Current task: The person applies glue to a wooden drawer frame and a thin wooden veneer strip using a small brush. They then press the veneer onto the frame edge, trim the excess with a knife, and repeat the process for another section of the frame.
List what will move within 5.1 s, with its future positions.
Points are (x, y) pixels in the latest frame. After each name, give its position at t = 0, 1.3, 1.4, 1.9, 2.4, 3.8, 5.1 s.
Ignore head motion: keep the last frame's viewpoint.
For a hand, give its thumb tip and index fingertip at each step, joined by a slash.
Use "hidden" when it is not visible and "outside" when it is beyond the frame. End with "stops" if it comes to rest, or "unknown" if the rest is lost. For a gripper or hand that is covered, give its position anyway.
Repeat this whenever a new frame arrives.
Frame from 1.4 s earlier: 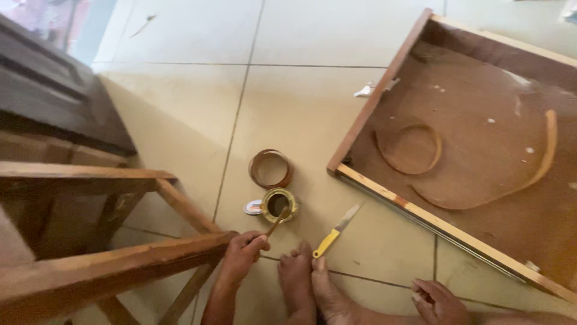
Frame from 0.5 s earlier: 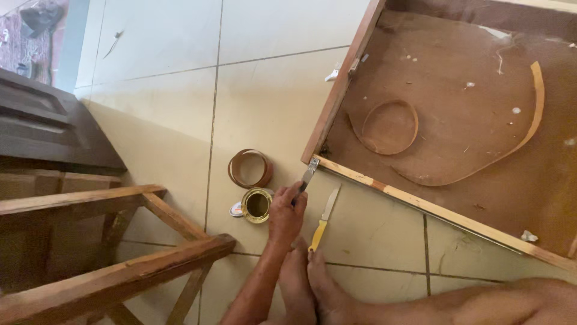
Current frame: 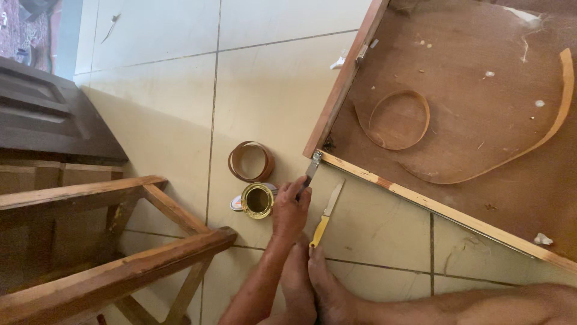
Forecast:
thin wooden glue applicator strip: (310, 172) (324, 181) (314, 180) (323, 180) (345, 190) (356, 191) (282, 211)
left hand: (310, 191)/(306, 178) (318, 199)/(315, 185) (316, 197)/(312, 183) (321, 196)/(318, 183) (331, 207)/(330, 193) (343, 205)/(348, 202) (269, 229)/(268, 217)
right hand: (322, 251)/(292, 250) (325, 246)/(291, 250) (325, 247)/(292, 251) (328, 247)/(295, 250) (334, 247)/(301, 249) (337, 248)/(304, 250) (328, 248)/(299, 249)

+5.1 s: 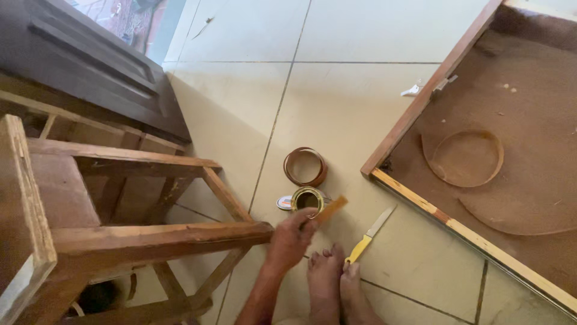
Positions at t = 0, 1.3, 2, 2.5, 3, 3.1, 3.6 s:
thin wooden glue applicator strip: (329, 211) (295, 214) (302, 220) (304, 227) (303, 226) (303, 225) (312, 226)
wooden drawer: (500, 153) (500, 153) (524, 155) (528, 153) (535, 158) stops
left hand: (314, 224)/(315, 213) (284, 228)/(288, 223) (293, 232)/(298, 229) (303, 241)/(308, 234) (300, 239)/(302, 234) (300, 240)/(300, 231) (303, 242)/(312, 236)
right hand: (359, 260)/(331, 253) (354, 260)/(324, 255) (353, 266)/(322, 259) (359, 265)/(327, 259) (361, 267)/(327, 261) (361, 272)/(326, 262) (361, 272)/(324, 265)

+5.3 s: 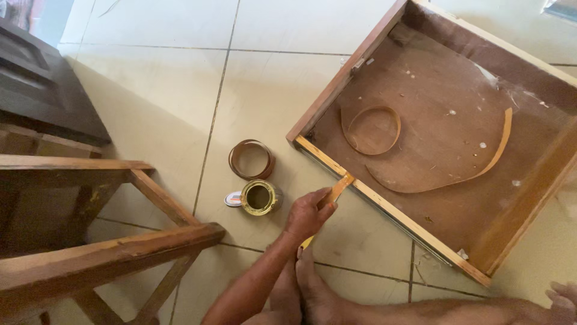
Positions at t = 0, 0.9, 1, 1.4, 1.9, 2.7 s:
thin wooden glue applicator strip: (339, 189) (349, 192) (327, 177) (346, 193) (354, 198) (367, 207)
left hand: (335, 204)/(329, 187) (343, 210)/(341, 195) (327, 195)/(320, 180) (337, 209)/(333, 193) (349, 217)/(344, 202) (363, 227)/(356, 218)
right hand: (568, 285)/outside (553, 294)/(561, 287) (553, 292)/(562, 285) (558, 292)/(561, 287) (554, 293)/(559, 286) (555, 297)/(560, 293)

